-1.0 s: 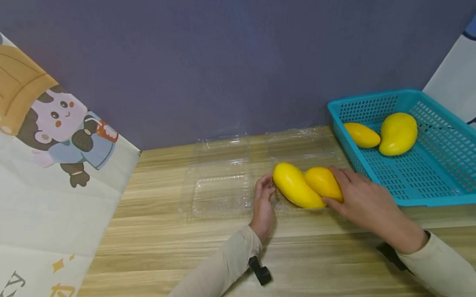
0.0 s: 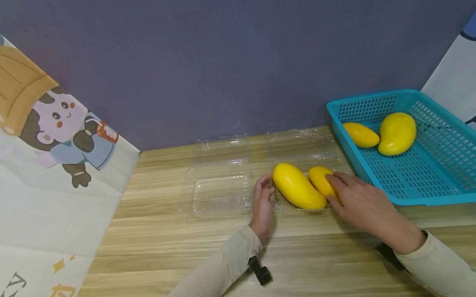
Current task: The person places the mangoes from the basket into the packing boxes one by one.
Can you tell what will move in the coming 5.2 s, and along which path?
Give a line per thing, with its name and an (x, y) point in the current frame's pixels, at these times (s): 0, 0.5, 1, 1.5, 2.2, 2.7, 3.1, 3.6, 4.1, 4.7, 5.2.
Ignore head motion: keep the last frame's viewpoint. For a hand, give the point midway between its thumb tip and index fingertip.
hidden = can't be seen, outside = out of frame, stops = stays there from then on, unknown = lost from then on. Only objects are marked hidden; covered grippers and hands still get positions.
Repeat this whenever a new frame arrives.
left hand: (274, 183) (274, 184) (273, 185) (269, 180) (267, 160) (269, 156) (269, 158) (262, 152) (262, 151) (254, 145) (252, 141)
right hand: (331, 188) (332, 189) (330, 184) (323, 176) (317, 154) (326, 150) (330, 145) (329, 142) (330, 141) stops

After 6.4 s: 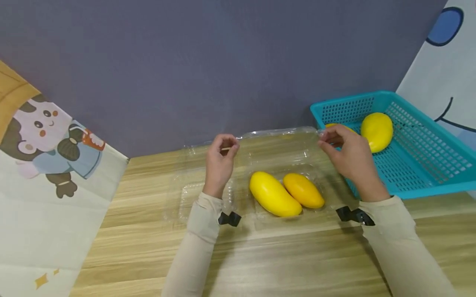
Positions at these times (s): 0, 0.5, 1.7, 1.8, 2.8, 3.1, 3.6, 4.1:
left hand: (239, 143) (243, 151) (249, 204) (250, 207) (249, 218) (248, 216) (249, 217) (243, 219)
right hand: (324, 139) (332, 146) (336, 196) (336, 201) (333, 209) stops

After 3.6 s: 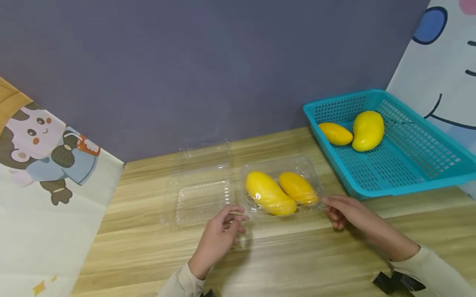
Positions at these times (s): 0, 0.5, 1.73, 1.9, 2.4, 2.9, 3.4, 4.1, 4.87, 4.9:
left hand: (245, 217) (240, 220) (256, 222) (254, 224) stops

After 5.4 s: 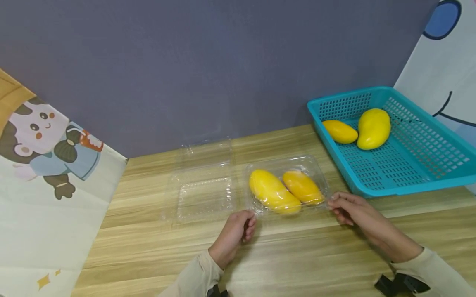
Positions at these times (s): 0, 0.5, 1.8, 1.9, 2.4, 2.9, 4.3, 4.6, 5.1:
small orange-yellow mango: (303, 187) (303, 187) (303, 187) (303, 187) (303, 187) (301, 187) (294, 168) (294, 165) (290, 156)
large yellow mango: (274, 193) (274, 193) (274, 193) (274, 193) (274, 193) (272, 192) (269, 175) (268, 170) (267, 162)
clear plastic clamshell box: (287, 187) (287, 187) (286, 187) (286, 187) (285, 188) (285, 188) (280, 169) (279, 165) (278, 156)
left hand: (255, 221) (256, 223) (273, 230) (276, 229) (277, 222) (271, 212) (265, 189) (265, 184) (264, 172)
right hand: (334, 206) (334, 207) (309, 221) (304, 224) (301, 215) (304, 206) (300, 182) (298, 178) (299, 166)

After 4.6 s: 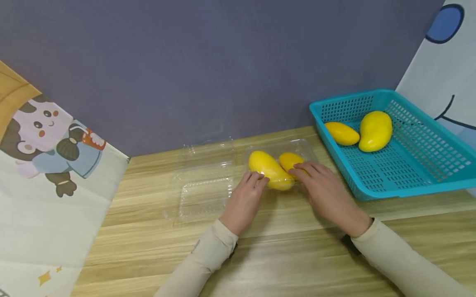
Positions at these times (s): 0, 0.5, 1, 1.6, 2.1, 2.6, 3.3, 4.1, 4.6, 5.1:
small orange-yellow mango: (295, 166) (292, 157) (289, 150) (288, 146) (287, 146) (288, 142) (287, 138) stops
large yellow mango: (270, 171) (269, 162) (267, 155) (267, 151) (267, 151) (267, 146) (267, 142) stops
clear plastic clamshell box: (281, 166) (279, 157) (277, 151) (276, 147) (276, 146) (277, 142) (276, 139) stops
left hand: (266, 184) (265, 172) (263, 165) (264, 164) (266, 161) (266, 158) (266, 154) (266, 153) (269, 155) (275, 162)
right hand: (300, 179) (300, 167) (297, 159) (297, 157) (297, 155) (296, 150) (295, 146) (295, 144) (293, 144) (289, 161)

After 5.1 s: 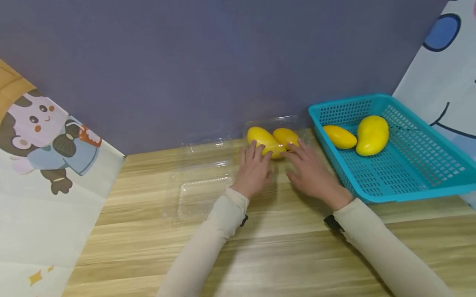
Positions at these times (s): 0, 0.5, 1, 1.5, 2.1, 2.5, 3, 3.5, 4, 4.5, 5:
clear plastic clamshell box: (205, 194) (205, 194) (201, 196) (201, 197) (206, 195) (216, 194) (222, 194) (224, 194) stops
left hand: (274, 163) (284, 202) (249, 221) (170, 189) (168, 193) (177, 195) (185, 195) (189, 196) stops
right hand: (288, 162) (294, 188) (310, 207) (320, 213) (335, 188) (359, 149) (378, 121) (382, 128) (378, 134) (378, 136) (375, 140)

